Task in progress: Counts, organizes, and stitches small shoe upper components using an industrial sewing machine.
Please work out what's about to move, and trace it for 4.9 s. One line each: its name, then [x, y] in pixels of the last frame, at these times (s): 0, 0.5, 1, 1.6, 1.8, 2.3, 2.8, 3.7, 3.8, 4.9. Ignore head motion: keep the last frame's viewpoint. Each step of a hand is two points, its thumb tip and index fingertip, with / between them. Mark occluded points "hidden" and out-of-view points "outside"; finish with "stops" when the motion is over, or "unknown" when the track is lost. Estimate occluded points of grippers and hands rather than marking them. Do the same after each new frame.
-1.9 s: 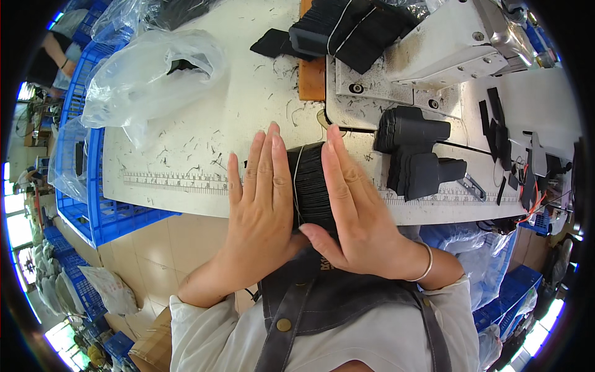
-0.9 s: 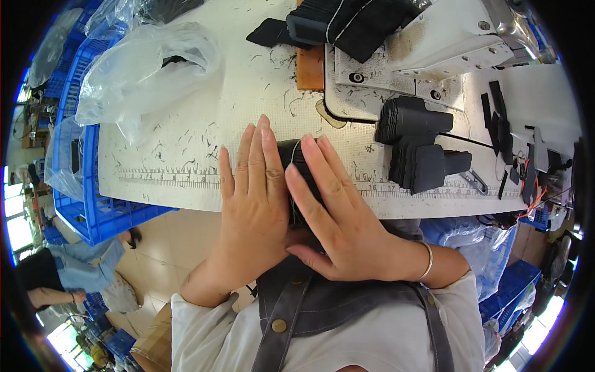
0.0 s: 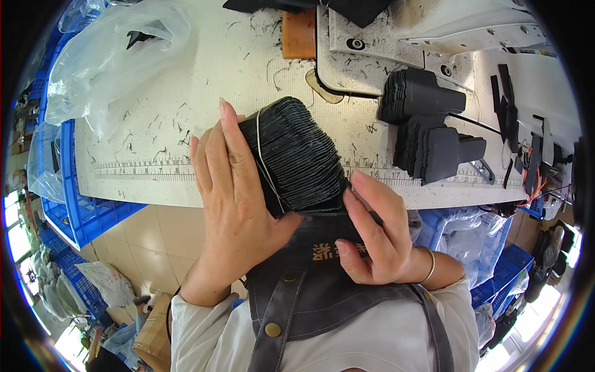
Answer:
right hand: [342, 239]/[348, 192] [342, 239]/[342, 210] [343, 240]/[344, 210] [336, 241]/[332, 211] [330, 239]/[331, 216] [333, 239]/[334, 217] [342, 236]/[337, 202] [326, 240]/[333, 212] [327, 241]/[334, 212] [323, 236]/[330, 208]

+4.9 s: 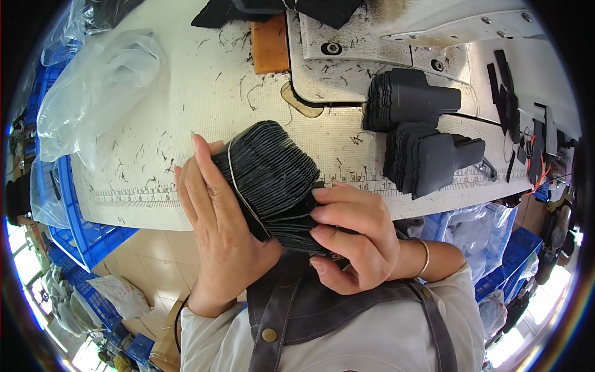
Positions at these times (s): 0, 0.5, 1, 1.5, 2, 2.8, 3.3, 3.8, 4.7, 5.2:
left hand: [268, 220]/[199, 138] [265, 223]/[197, 139] [274, 215]/[198, 139] [279, 213]/[197, 139] [276, 215]/[201, 138] [274, 222]/[202, 137] stops

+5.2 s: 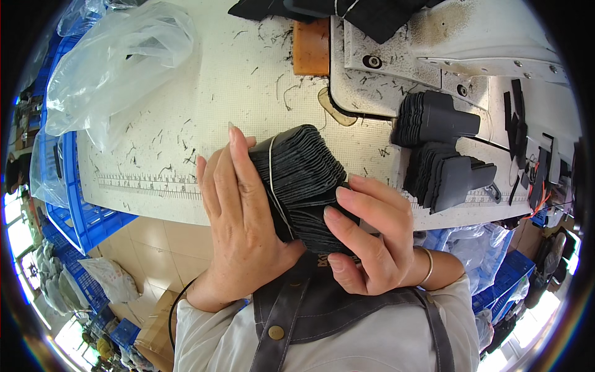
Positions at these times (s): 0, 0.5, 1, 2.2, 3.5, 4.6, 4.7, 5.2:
right hand: [331, 248]/[334, 209] [327, 249]/[332, 217] [326, 251]/[331, 217] [327, 247]/[330, 201] [325, 242]/[330, 186] [314, 245]/[326, 187] [316, 241]/[326, 182] [317, 237]/[320, 186]

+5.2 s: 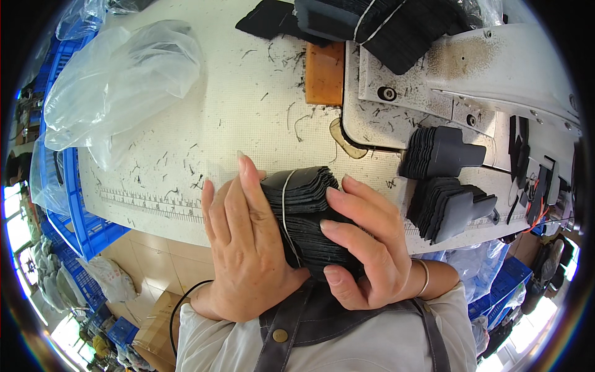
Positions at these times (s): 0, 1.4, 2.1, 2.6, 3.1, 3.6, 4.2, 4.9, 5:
left hand: [293, 246]/[245, 160] [292, 242]/[244, 159] [298, 239]/[243, 159] [302, 238]/[243, 158] [313, 246]/[303, 183] [310, 246]/[299, 178] [312, 244]/[301, 183] stops
right hand: [324, 265]/[330, 220] [321, 263]/[327, 224] [323, 261]/[329, 224] [324, 260]/[331, 218] [316, 267]/[323, 216] [314, 271]/[321, 217] [314, 263]/[316, 218] [312, 269]/[323, 219] [312, 269]/[323, 219]

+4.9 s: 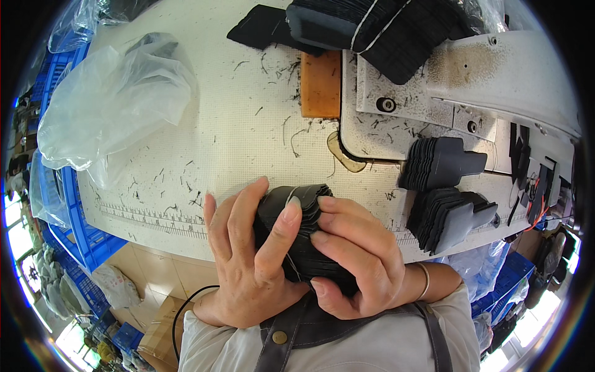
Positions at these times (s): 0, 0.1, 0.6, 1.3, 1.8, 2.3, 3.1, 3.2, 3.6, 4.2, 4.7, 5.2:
banded bundle of black shoe pieces: [299, 234] [300, 234] [298, 233] [299, 233] [304, 232] [293, 250] [286, 183] [288, 158] [294, 168] [342, 276] [362, 276] [332, 268]
left hand: [312, 251]/[300, 204] [312, 251]/[299, 204] [312, 252]/[298, 203] [314, 253]/[297, 202] [315, 252]/[300, 197] [314, 288]/[241, 170] [81, 164]/[55, 150] [90, 144]/[67, 129] [130, 141]/[75, 87] [292, 331]/[375, 214] [329, 298]/[380, 217] [299, 301]/[358, 183]
right hand: [312, 282]/[321, 234] [312, 282]/[321, 234] [312, 282]/[321, 234] [311, 280]/[323, 233] [321, 267]/[322, 228] [313, 317]/[349, 271] [326, 195]/[280, 92] [330, 183]/[280, 89] [321, 174]/[241, 120] [423, 276]/[416, 309] [402, 293]/[412, 301] [387, 307]/[398, 315]

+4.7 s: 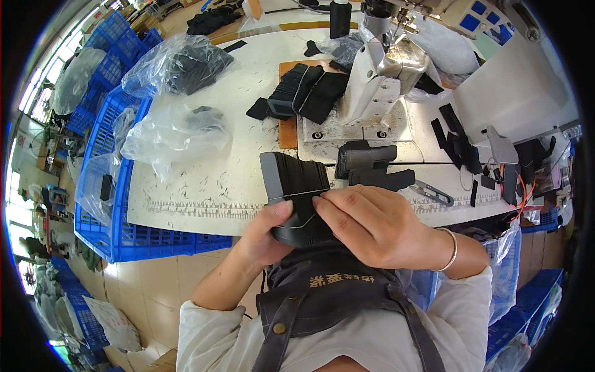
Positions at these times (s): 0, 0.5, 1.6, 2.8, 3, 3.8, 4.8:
banded bundle of black shoe pieces: [299, 198] [280, 184] [276, 229] [309, 200] [305, 209] [296, 195] [309, 192]
left hand: [280, 201]/[316, 184] [262, 187]/[296, 161] [276, 272]/[286, 182] [303, 231]/[310, 160] [296, 236]/[312, 164] [301, 216]/[307, 149] [307, 213]/[311, 170]
right hand: [337, 223]/[325, 202] [333, 243]/[335, 235] [358, 197]/[357, 183] [397, 219]/[393, 201] [330, 239]/[313, 217] [324, 196]/[317, 176] [384, 159]/[378, 145]

